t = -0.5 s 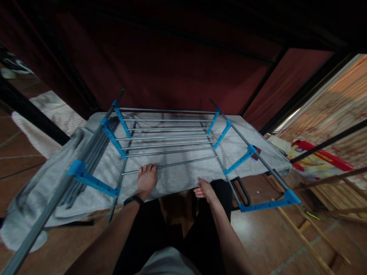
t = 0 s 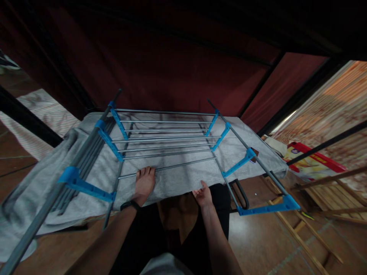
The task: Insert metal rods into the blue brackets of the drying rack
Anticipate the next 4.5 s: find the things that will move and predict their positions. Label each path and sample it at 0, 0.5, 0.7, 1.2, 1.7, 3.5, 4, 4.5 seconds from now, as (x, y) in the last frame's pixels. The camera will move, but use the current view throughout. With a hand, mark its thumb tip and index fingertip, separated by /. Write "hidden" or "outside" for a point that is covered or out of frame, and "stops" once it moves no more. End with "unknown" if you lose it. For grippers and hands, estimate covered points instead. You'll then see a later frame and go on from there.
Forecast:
right hand: (200, 181)/(199, 185) (200, 183)/(200, 183) (200, 183)/(201, 182) (199, 182)/(201, 183) (204, 188)/(207, 190) (218, 153)/(216, 151) (220, 151)/(220, 152) (222, 156)/(225, 159)

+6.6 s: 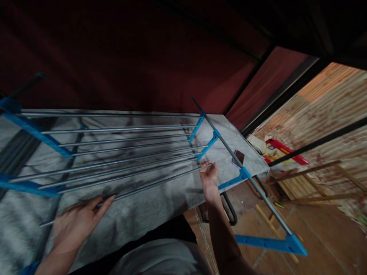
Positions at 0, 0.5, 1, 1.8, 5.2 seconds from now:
gray metal rod: (149, 186) (146, 183) (161, 170) (138, 157) (141, 186)
right hand: (213, 160)/(212, 165) (204, 158)/(205, 157) (177, 164)/(175, 159) (156, 165)/(154, 162) (204, 171)/(205, 174)

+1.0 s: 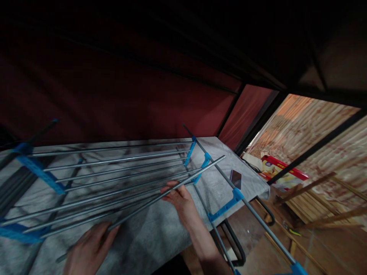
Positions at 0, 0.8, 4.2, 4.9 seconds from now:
gray metal rod: (156, 199) (133, 187) (135, 220) (94, 238)
left hand: (113, 231)/(114, 228) (111, 217)/(110, 205) (16, 253)/(6, 254) (6, 258)/(24, 236)
right hand: (171, 190)/(169, 186) (150, 194)/(148, 190) (201, 196)/(203, 199) unknown

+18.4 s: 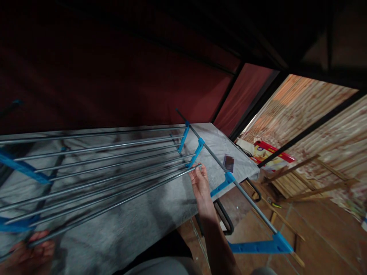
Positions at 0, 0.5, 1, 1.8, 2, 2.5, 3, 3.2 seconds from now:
gray metal rod: (132, 197) (132, 197) (122, 201) (83, 190) (89, 157) (144, 177) (125, 207) (121, 209)
right hand: (197, 168)/(201, 166) (197, 168)/(200, 165) (192, 171)/(195, 170) (169, 198)/(170, 195) (153, 213)/(153, 213) (137, 219)/(137, 217) (168, 181)/(170, 177) (175, 176)/(177, 174)

